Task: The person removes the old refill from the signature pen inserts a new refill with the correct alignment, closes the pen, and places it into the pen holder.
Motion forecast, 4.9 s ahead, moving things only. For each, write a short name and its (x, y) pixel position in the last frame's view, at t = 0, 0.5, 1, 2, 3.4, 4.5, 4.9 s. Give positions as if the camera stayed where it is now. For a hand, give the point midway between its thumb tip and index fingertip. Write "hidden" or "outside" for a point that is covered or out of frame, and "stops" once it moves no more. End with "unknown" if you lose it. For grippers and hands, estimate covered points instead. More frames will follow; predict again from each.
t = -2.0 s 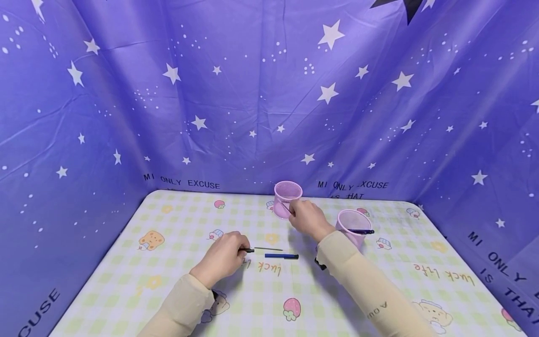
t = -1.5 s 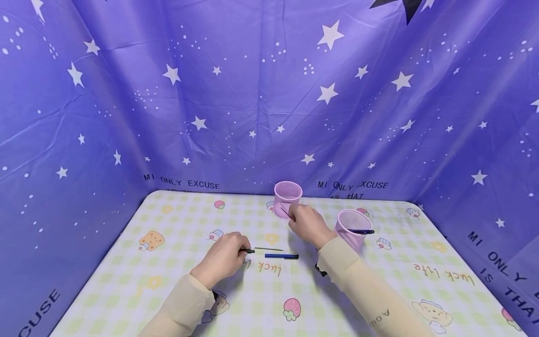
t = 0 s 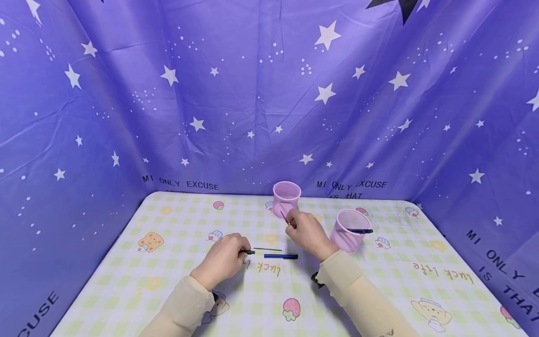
thin pen refill: (287, 223) (283, 224) (282, 224) (280, 228) (274, 232) (270, 233) (270, 235)
right hand: (297, 226) (293, 229) (292, 228) (288, 232) (282, 236) (279, 238) (277, 236)

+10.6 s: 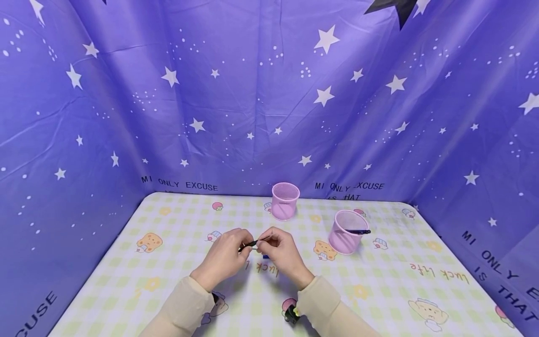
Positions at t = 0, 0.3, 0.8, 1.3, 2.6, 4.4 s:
right hand: (265, 243) (264, 243) (267, 239) (267, 239) (281, 236) (279, 262)

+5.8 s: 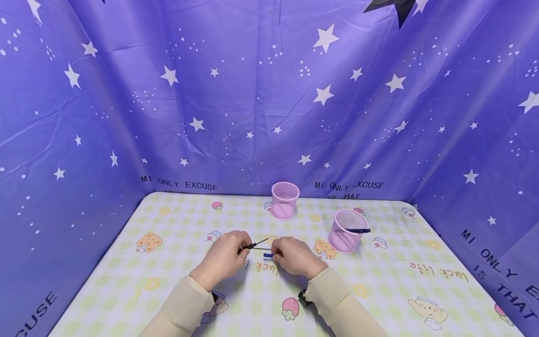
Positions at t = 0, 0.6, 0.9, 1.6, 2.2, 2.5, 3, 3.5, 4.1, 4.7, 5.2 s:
left hand: (256, 250) (255, 250) (255, 250) (255, 250) (253, 249) (253, 249) (251, 249) (249, 249) (247, 251) stops
right hand: (281, 259) (281, 255) (281, 254) (281, 253) (283, 252) stops

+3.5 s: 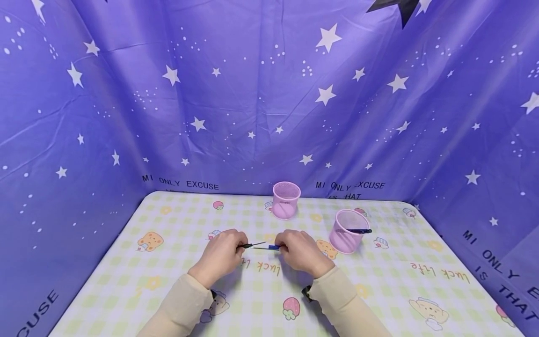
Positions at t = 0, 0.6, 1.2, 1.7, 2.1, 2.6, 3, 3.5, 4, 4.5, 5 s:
thin pen refill: (258, 243) (256, 244) (254, 246) (253, 247) (253, 248) (254, 250) stops
blue pen barrel: (277, 247) (277, 246) (276, 246) (275, 246) (275, 247) (272, 250) (271, 250) (269, 252) (267, 253) stops
right hand: (286, 250) (287, 249) (285, 249) (285, 249) (283, 250) (281, 253) (280, 254) (278, 255) (276, 255) stops

